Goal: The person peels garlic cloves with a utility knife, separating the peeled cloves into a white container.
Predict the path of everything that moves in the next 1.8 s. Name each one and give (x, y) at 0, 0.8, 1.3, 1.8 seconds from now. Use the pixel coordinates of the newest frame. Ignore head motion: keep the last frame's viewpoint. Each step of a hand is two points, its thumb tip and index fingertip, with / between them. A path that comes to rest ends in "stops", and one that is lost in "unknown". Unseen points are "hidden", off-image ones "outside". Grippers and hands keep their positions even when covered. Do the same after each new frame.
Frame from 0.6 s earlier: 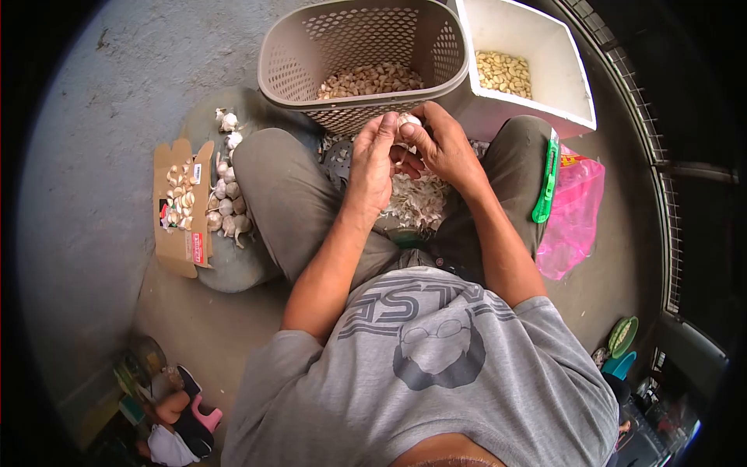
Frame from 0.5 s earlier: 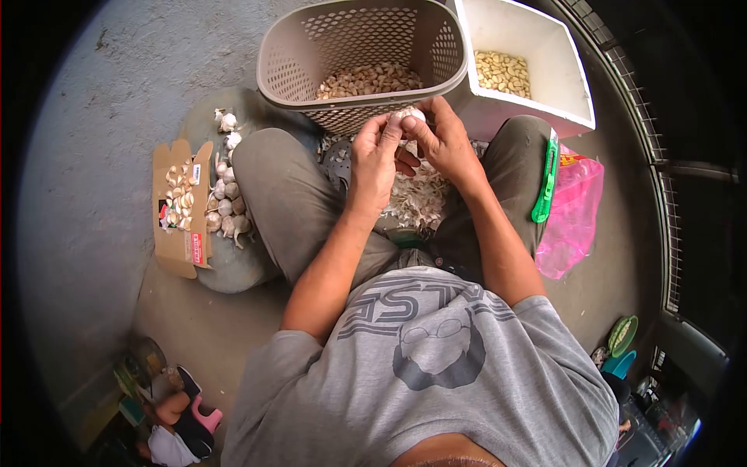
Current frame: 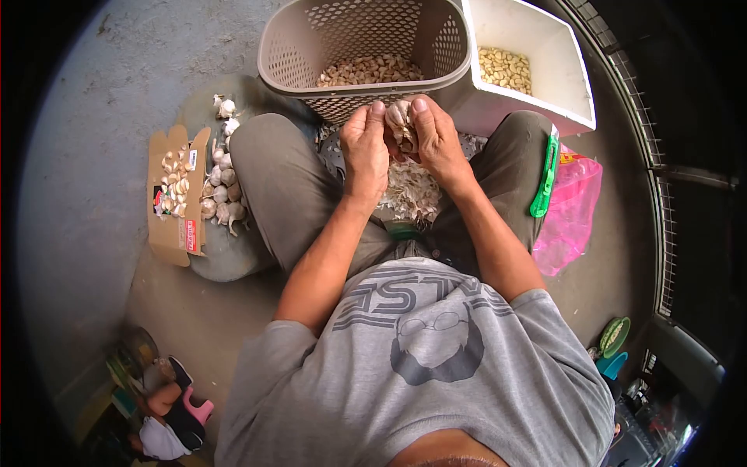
left hand: (377, 101)/(395, 109) (390, 111)/(395, 104) (385, 104)/(395, 121) (382, 105)/(392, 117)
right hand: (416, 100)/(405, 121) (409, 107)/(404, 104) (397, 127)/(400, 99) (398, 133)/(398, 112)

